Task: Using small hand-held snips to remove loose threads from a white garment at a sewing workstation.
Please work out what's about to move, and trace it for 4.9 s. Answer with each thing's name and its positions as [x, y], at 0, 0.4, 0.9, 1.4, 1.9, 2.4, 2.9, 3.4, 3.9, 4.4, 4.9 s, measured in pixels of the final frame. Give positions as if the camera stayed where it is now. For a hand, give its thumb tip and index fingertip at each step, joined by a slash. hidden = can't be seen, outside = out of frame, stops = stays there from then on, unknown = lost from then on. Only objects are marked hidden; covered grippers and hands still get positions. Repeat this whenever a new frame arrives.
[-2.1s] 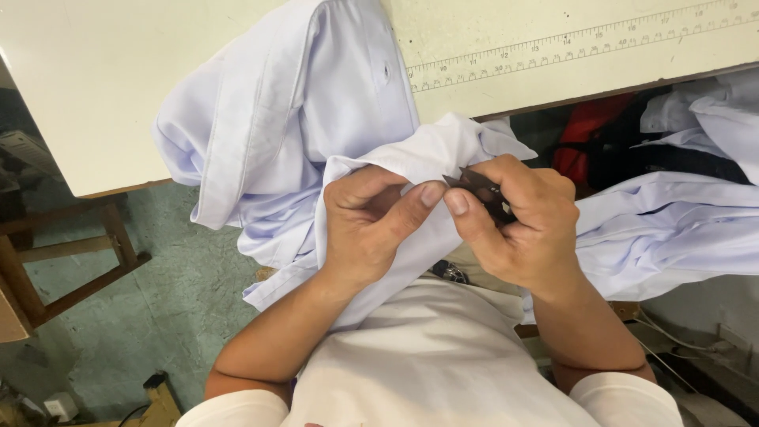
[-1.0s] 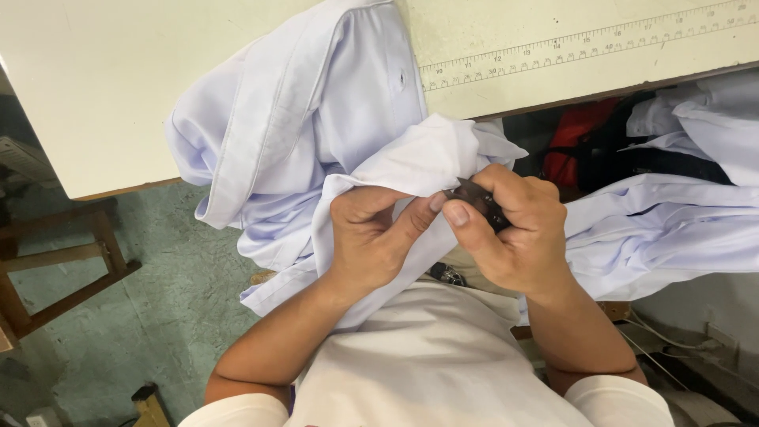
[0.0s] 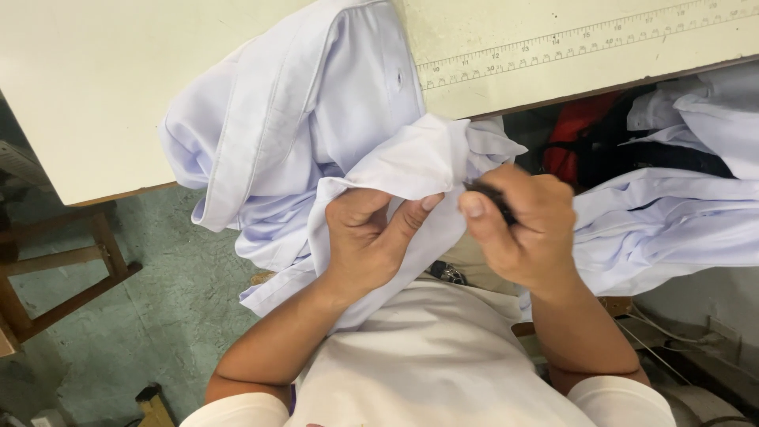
white shirt: [334, 160] [332, 165] [325, 165] [319, 165] [303, 155] [322, 154] [310, 147] [313, 142] [314, 144] [318, 145] [311, 151]
black thread snips: [492, 199] [506, 169] [505, 147] [479, 149] [638, 97] [469, 69] [455, 78] [455, 79] [458, 81] [460, 92] [457, 79]
left hand: [430, 200]/[430, 180] [408, 226]/[413, 196] [413, 170]/[417, 167] [435, 178]/[412, 136] [292, 137]/[291, 99] [388, 55]/[387, 44] [384, 55]/[389, 59] [384, 58]/[390, 64] [391, 62]/[388, 74] [403, 68]/[397, 75] [375, 83]/[352, 74]
right hand: [467, 191]/[471, 204] [458, 172]/[461, 170] [455, 161]/[464, 163] [441, 163]/[447, 148] [604, 101]/[610, 77] [421, 70]/[431, 35] [417, 70]/[429, 66] [417, 70]/[426, 65] [420, 72]/[429, 68] [435, 76]/[448, 80] [413, 87]/[422, 79]

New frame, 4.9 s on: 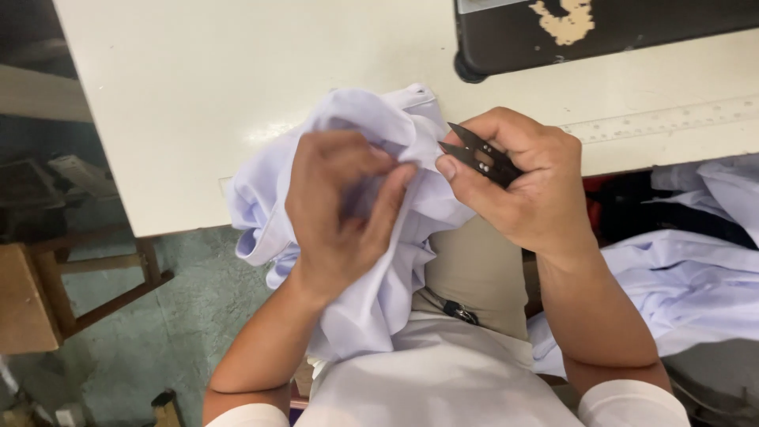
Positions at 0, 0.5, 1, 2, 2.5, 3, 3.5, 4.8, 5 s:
black thread snips: [483, 157] [464, 170] [480, 202] [471, 207] [460, 198] [472, 206] [474, 190] [466, 215] [465, 214]
left hand: [411, 167]/[392, 159] [408, 168]/[406, 173] [426, 178]/[418, 179] [428, 188]/[421, 190] [428, 184]/[424, 187] [415, 204]/[408, 205] [422, 197]/[412, 192] [430, 196]/[419, 198] [432, 195]/[419, 198]
right hand: [443, 160]/[451, 154] [444, 181]/[441, 167] [454, 194]/[468, 180] [457, 190]/[462, 187] [459, 186]/[463, 188] [435, 209]/[444, 200] [438, 195]/[447, 188] [457, 208]/[461, 204] [455, 207]/[461, 203]

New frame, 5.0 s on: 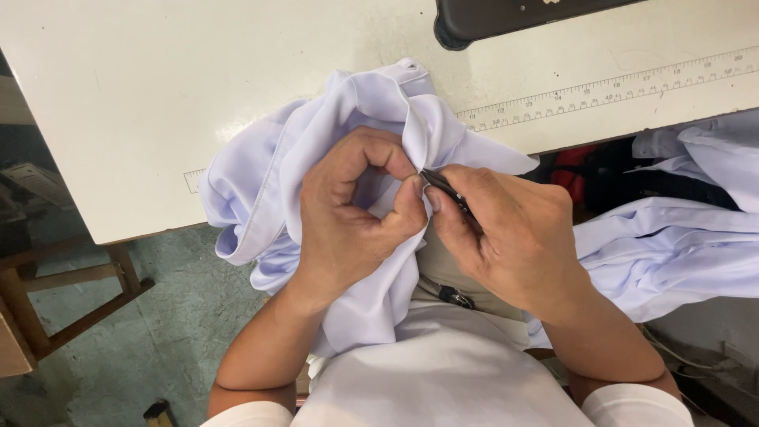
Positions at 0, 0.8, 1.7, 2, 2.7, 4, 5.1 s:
black thread snips: [453, 196] [439, 179] [452, 183] [453, 176] [461, 218] [444, 194] [468, 208]
left hand: [416, 177]/[403, 181] [416, 167]/[409, 174] [402, 186]/[390, 183] [405, 194]/[394, 197] [419, 199]/[410, 199] [417, 187]/[411, 193] [419, 184]/[405, 188]
right hand: [442, 188]/[448, 183] [445, 181]/[452, 182] [418, 191]/[425, 185] [423, 188]/[432, 182] [438, 212]/[452, 207] [448, 199]/[455, 197] [441, 200]/[458, 181]

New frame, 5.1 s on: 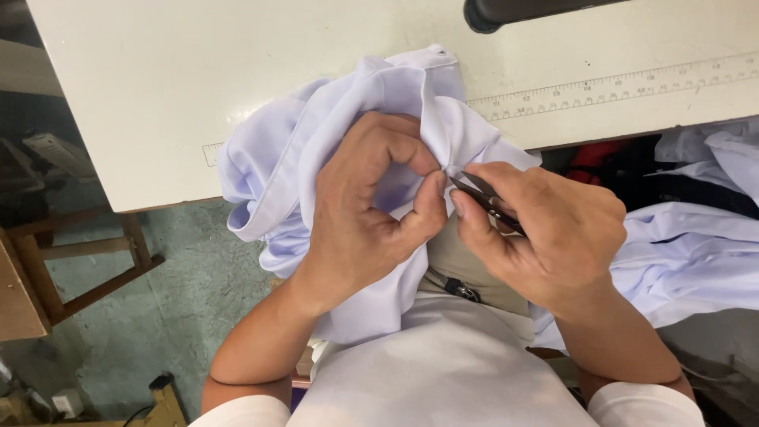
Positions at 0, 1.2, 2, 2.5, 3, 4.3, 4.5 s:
black thread snips: [486, 200] [487, 195] [495, 181] [479, 171] [482, 172] [463, 198] [505, 198]
left hand: [439, 172]/[424, 175] [438, 166]/[432, 171] [430, 175]/[426, 176] [418, 179]/[406, 179] [416, 187]/[408, 187] [427, 192]/[416, 201] [419, 199]/[409, 201]
right hand: [459, 191]/[477, 172] [466, 183]/[476, 176] [449, 186]/[462, 168] [445, 175]/[449, 170] [442, 177]/[450, 171] [453, 197]/[452, 188] [455, 199]/[473, 180]

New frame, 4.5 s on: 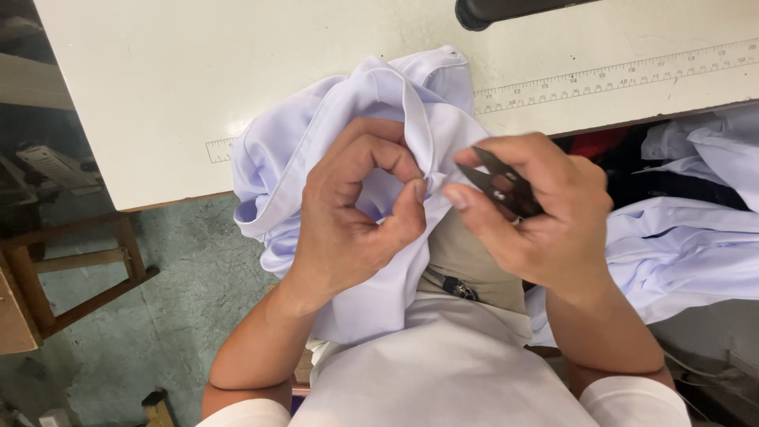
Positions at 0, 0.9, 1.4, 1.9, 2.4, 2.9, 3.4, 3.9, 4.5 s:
white shirt: [358, 190] [359, 185] [363, 186] [364, 183] [364, 178] [366, 176] [363, 186] [359, 182] [366, 176]
black thread snips: [502, 184] [501, 176] [476, 186] [460, 174] [453, 163] [504, 173] [468, 161] [471, 158] [489, 190]
left hand: [420, 185]/[411, 186] [425, 163]/[410, 178] [434, 165]/[424, 169] [435, 161]/[427, 165] [429, 152]/[421, 160] [422, 160]/[417, 158] [409, 174]/[402, 176] [413, 153]/[396, 167] [424, 162]/[410, 177]
right hand: [453, 186]/[471, 168] [453, 176]/[473, 148] [459, 179]/[471, 174] [458, 173]/[468, 162] [451, 162]/[463, 153] [460, 171]/[470, 158] [427, 167]/[438, 164] [430, 164]/[441, 161] [463, 190]/[465, 157]

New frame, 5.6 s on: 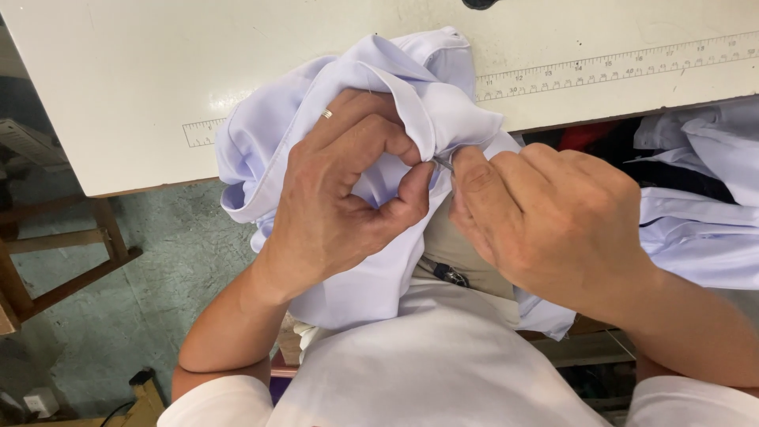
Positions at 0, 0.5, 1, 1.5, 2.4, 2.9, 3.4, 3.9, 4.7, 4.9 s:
white shirt: [350, 176] [349, 177] [347, 174] [352, 177] [353, 174] [354, 174] [351, 197] [356, 189] [349, 192] [349, 192]
black thread snips: [448, 165] [505, 180] [468, 136] [470, 181] [454, 165] [497, 171] [471, 166] [549, 87] [505, 143] [508, 144]
left hand: [424, 162]/[408, 162] [419, 164]/[401, 162] [414, 156]/[401, 160] [429, 163]/[415, 170] [433, 164]/[424, 165] [425, 155]/[416, 159] [386, 176]/[374, 134] [446, 98]/[450, 108] [437, 99]/[448, 128] [436, 107]/[448, 132]
right hand: [466, 166]/[473, 160] [463, 174]/[475, 152] [441, 146]/[451, 137] [455, 171]/[469, 154] [461, 165]/[471, 153] [455, 166]/[473, 143] [417, 186]/[444, 134] [499, 72]/[500, 68] [468, 130]/[496, 127] [468, 134]/[497, 129]

